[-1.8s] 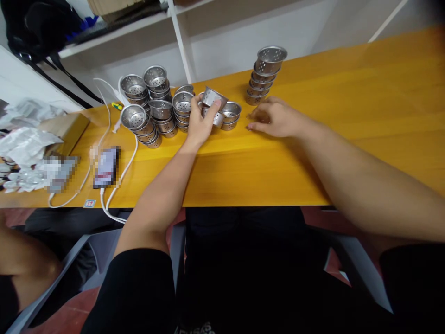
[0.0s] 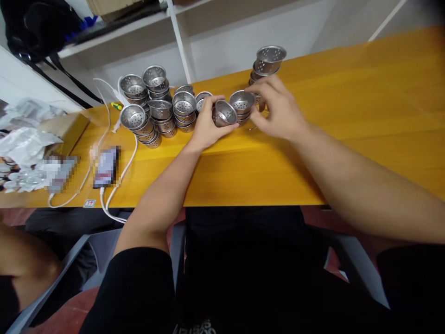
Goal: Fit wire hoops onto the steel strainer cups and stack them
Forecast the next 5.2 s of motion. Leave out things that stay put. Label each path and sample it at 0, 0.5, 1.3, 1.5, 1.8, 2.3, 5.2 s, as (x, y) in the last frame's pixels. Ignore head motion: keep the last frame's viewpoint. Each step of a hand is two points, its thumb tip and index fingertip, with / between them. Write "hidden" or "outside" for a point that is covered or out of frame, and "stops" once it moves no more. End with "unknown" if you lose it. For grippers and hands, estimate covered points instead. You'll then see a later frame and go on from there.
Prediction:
perforated steel strainer cup: (225, 114) (230, 115) (225, 114) (226, 114) (225, 114) (221, 113) (239, 89)
thin wire hoop: (249, 102) (235, 112) (234, 115) (235, 115) (235, 114) (231, 114) hidden
left hand: (238, 130)/(224, 99) (245, 129)/(234, 102) (230, 102)/(229, 115) (232, 102)/(230, 114) (231, 101)/(228, 115) (222, 98)/(219, 116) (221, 105)/(215, 100)
right hand: (237, 116)/(234, 94) (227, 138)/(229, 129) (229, 133)/(230, 124) (230, 132)/(229, 124) (230, 131)/(231, 123) (231, 130)/(230, 126) (230, 138)/(224, 121)

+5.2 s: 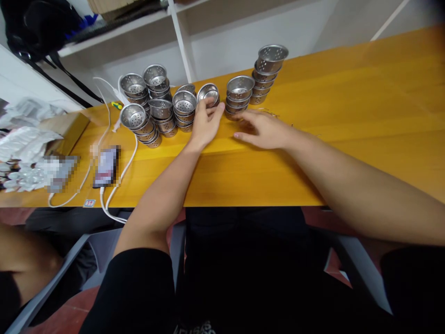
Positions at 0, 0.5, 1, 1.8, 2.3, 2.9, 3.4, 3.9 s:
perforated steel strainer cup: (209, 96) (214, 93) (232, 104) (230, 114) (229, 114) (231, 118) (222, 111) (215, 106)
thin wire hoop: hidden hidden (246, 103) (239, 118) (241, 117) (241, 117) hidden hidden
left hand: (222, 104)/(216, 100) (220, 105)/(217, 108) (234, 99)/(225, 106) (238, 118)/(233, 95) (244, 126)/(237, 106) (247, 140)/(239, 107) (234, 108)/(225, 104) (228, 106)/(218, 93)
right hand: (231, 138)/(225, 121) (231, 139)/(226, 123) (237, 115)/(233, 102) (231, 138)/(230, 123) (236, 129)/(242, 128) (239, 128)/(246, 125) (244, 131)/(252, 125) (241, 124)/(241, 87)

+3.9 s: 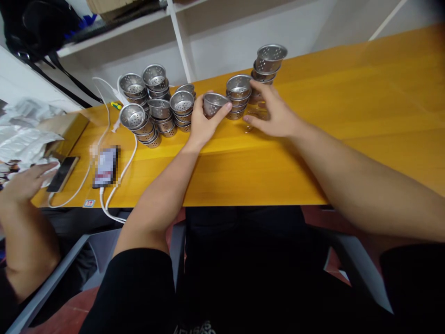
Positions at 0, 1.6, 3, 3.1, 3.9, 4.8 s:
perforated steel strainer cup: (215, 106) (234, 98) (230, 87) (231, 86) (240, 70) (240, 70)
perforated steel strainer cup: hidden hidden hidden hidden (207, 110) (226, 122)
stack of steel strainer cups: (237, 109) (231, 128) (228, 113) (229, 113) (234, 99) (234, 99)
left hand: (228, 106)/(217, 93) (234, 111)/(225, 88) (227, 114)/(216, 101) (226, 115)/(217, 103) (221, 126)/(218, 115) (227, 134)/(225, 115)

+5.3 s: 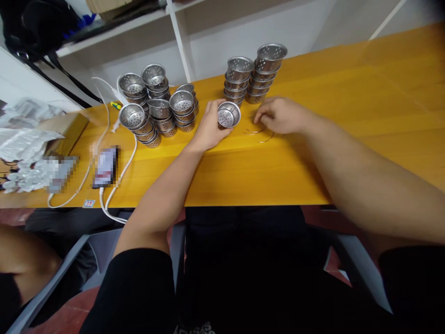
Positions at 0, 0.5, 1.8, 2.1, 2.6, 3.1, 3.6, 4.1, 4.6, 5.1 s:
perforated steel strainer cup: (228, 115) (233, 123) (229, 121) stops
perforated steel strainer cup: (181, 102) (181, 102) (181, 102) (181, 102) (181, 102) (182, 99) (185, 92) (191, 92) (192, 90) (200, 100)
thin wire hoop: (259, 123) (234, 122) (239, 120) hidden hidden hidden hidden hidden hidden hidden
left hand: (227, 129)/(226, 102) (233, 136)/(239, 109) (229, 135)/(233, 111) (233, 132)/(224, 116) (231, 118)/(221, 103) (216, 105)/(204, 85) (221, 107)/(208, 86) (222, 108)/(213, 93) (219, 109)/(211, 102) (221, 109)/(212, 100)
right hand: (249, 120)/(254, 122) (237, 129)/(229, 127) (233, 120)/(241, 122) (242, 126)/(252, 125) (247, 130)/(251, 125) (243, 132)/(246, 127) (243, 132)/(245, 126) stops

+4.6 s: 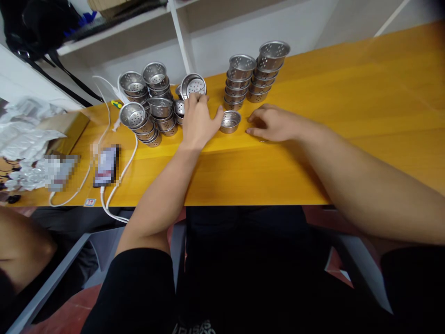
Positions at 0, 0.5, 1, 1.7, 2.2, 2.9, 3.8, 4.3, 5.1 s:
perforated steel strainer cup: (193, 88) (202, 99) (224, 88) (237, 103) (235, 108) (232, 113) (231, 115) (225, 105) (225, 114)
thin wire hoop: hidden hidden (251, 125) (247, 109) (241, 110) (242, 115) (241, 116) hidden hidden
left hand: (221, 108)/(212, 101) (222, 108)/(213, 98) (226, 103)/(223, 94) (242, 120)/(238, 86) (238, 124)/(241, 94) (239, 127)/(238, 97) (236, 132)/(236, 102) (231, 117)/(220, 94) (228, 127)/(221, 104)
right hand: (245, 132)/(244, 124) (244, 132)/(244, 124) (245, 121)/(244, 112) (234, 124)/(228, 107) (231, 121)/(224, 117) (234, 126)/(233, 122) (235, 129)/(237, 126) (247, 125)/(252, 123) (238, 124)/(230, 110)

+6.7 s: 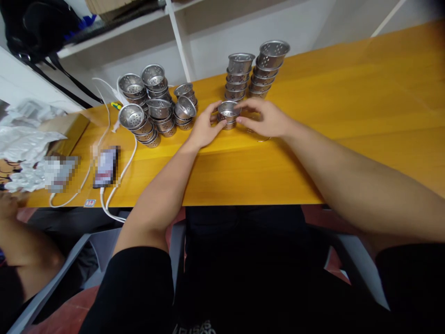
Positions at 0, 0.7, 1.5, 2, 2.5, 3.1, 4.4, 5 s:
perforated steel strainer cup: (185, 109) (185, 109) (184, 108) (183, 108) (223, 74) (237, 94) (230, 109) (214, 96)
left hand: (223, 123)/(224, 103) (225, 125)/(229, 112) (206, 121)/(200, 107) (212, 117)/(206, 104) (231, 110)/(230, 99) (237, 115)/(231, 82) (243, 119)/(237, 92) (217, 101)/(215, 94)
right hand: (233, 120)/(227, 108) (230, 122)/(229, 117) (235, 122)/(236, 106) (234, 123)/(234, 108) (233, 121)/(238, 73) (233, 118)/(229, 103) (239, 119)/(244, 116) (254, 102)/(261, 103)

